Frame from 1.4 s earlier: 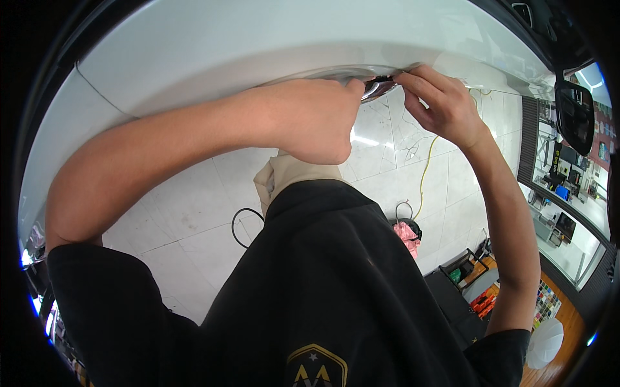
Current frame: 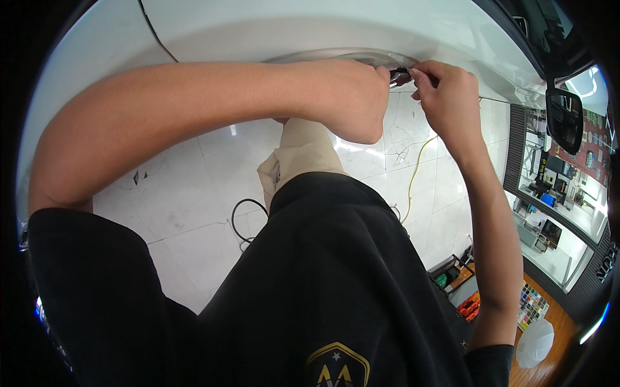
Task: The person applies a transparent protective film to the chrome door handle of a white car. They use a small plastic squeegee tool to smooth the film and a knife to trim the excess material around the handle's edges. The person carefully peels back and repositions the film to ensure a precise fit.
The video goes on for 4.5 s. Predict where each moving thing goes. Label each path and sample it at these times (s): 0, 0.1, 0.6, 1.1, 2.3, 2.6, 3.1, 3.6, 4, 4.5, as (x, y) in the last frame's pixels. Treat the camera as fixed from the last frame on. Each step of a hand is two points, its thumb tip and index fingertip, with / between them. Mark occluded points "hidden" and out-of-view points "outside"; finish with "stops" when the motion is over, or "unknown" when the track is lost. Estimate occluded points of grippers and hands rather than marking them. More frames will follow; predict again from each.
right hand: (416, 71)/(414, 72) (416, 68)/(413, 71) (415, 72)/(415, 73) (416, 68)/(419, 73) (414, 70)/(416, 71) (415, 72)/(418, 75) (416, 71)/(417, 67) (416, 67)/(412, 71) (418, 69)/(412, 69) (421, 85)/(410, 69)

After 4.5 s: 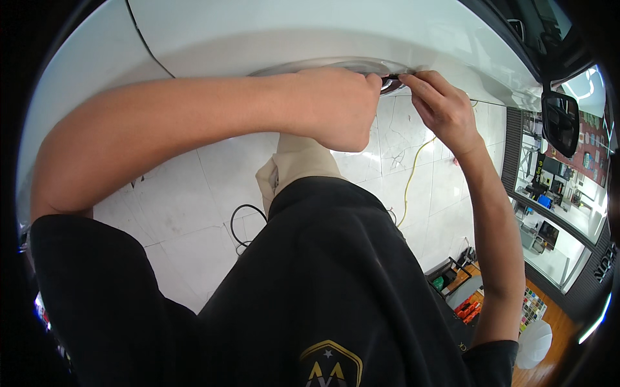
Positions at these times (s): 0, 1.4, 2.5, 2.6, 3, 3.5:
chrome car door handle: (387, 85) (388, 84) (386, 86) (386, 86) (384, 88) (375, 89)
left hand: (340, 121)/(350, 92) (340, 122)/(351, 93) (335, 122)/(348, 94) (336, 122)/(348, 95) (333, 127)/(350, 94) (327, 138)/(357, 84)
right hand: (415, 93)/(405, 77) (418, 86)/(408, 73) (420, 87)/(407, 76) (420, 87)/(407, 74) (417, 90)/(410, 81) (393, 99)/(394, 83)

